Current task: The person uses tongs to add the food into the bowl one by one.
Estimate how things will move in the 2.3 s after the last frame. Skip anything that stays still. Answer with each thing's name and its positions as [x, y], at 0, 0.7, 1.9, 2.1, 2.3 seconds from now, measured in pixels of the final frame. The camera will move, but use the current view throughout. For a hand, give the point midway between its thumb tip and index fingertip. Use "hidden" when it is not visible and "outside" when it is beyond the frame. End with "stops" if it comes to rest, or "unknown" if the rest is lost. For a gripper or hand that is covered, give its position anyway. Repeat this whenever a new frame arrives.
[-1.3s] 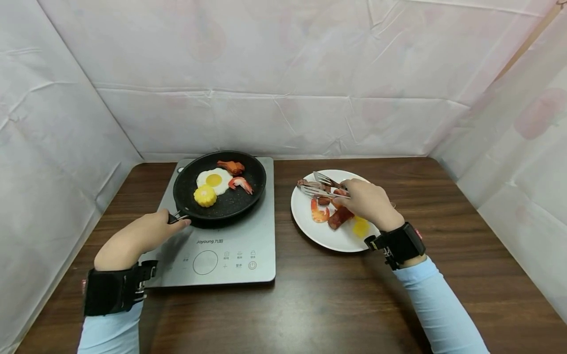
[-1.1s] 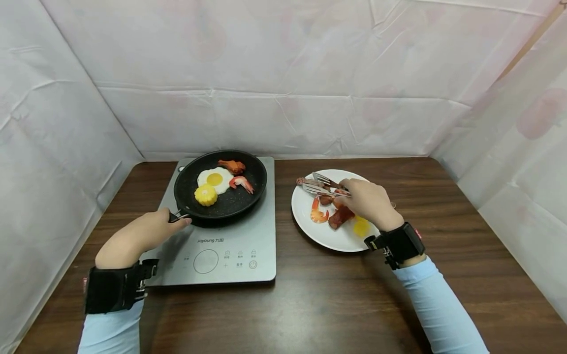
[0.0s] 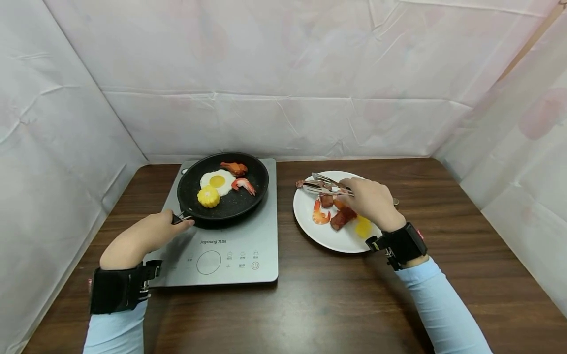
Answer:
metal tongs: [330, 186] [331, 178] [317, 167] [299, 166] [282, 164]
flat steak slice: [308, 186] [308, 177] [291, 162] [272, 162] [254, 163]
right hand: [339, 193] [340, 186] [323, 174] [305, 173] [287, 171]

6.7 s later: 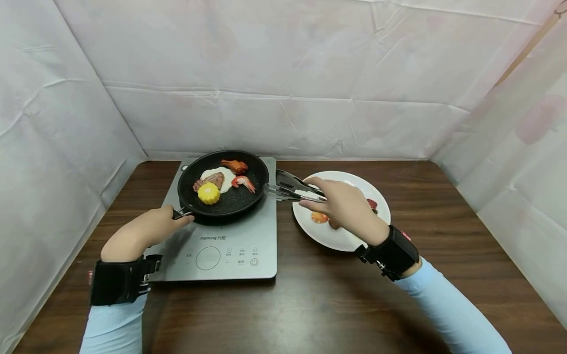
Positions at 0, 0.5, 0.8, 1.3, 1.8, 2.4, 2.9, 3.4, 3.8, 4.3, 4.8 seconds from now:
metal tongs: [299, 191] [341, 196] [366, 203] [385, 215] [383, 216] [383, 217] [386, 217] [384, 214] [366, 206] [339, 193] [310, 174]
small round yellow potato: hidden hidden [365, 214] [365, 214] [365, 214] [365, 213] [367, 212] [365, 208] [345, 202] [319, 187] [290, 173]
right hand: [300, 195] [347, 202] [373, 210] [392, 222] [395, 228] [395, 226] [396, 227] [395, 227] [378, 221] [353, 206] [319, 186]

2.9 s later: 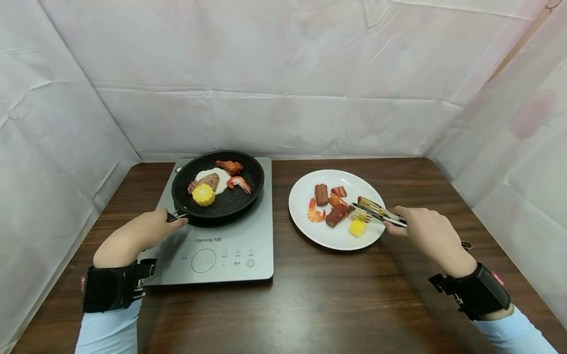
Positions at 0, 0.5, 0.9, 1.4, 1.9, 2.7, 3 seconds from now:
metal tongs: [382, 214] [380, 211] [362, 204] [335, 192] [305, 173] [260, 166] [256, 166]
small round yellow potato: [363, 209] [361, 206] [341, 201] [315, 186] [285, 172] [245, 165] [243, 166]
right hand: [392, 224] [392, 224] [374, 218] [349, 204] [315, 185] [274, 174] [269, 172]

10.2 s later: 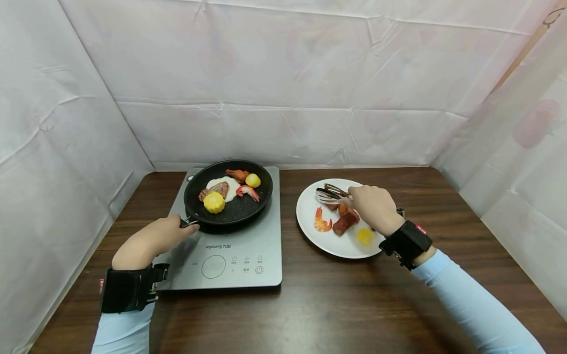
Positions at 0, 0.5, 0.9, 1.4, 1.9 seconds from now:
metal tongs: [337, 195] [338, 190] [336, 190] [327, 183] [303, 174]
brown rectangular rib piece: [331, 199] [331, 193] [328, 192] [317, 184] [294, 173]
right hand: [348, 205] [350, 202] [347, 200] [339, 195] [314, 184]

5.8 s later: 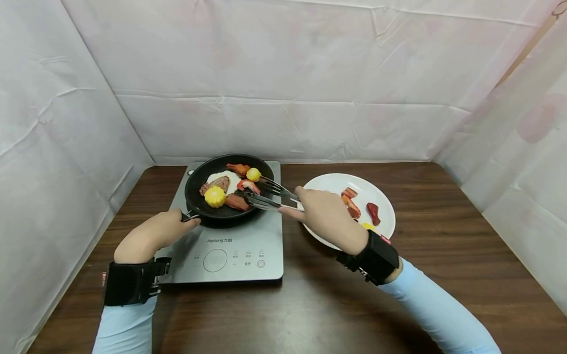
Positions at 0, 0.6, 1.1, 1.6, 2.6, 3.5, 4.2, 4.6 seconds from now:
metal tongs: [275, 198] [334, 208] [370, 222] [377, 229] [381, 234] [374, 230] [328, 195] [302, 184]
yellow food cube: [368, 227] [368, 227] [368, 227] [368, 227] [368, 229] [361, 225] [314, 192] [287, 181]
right hand: [290, 211] [347, 225] [383, 237] [391, 246] [398, 252] [389, 246] [343, 210] [317, 199]

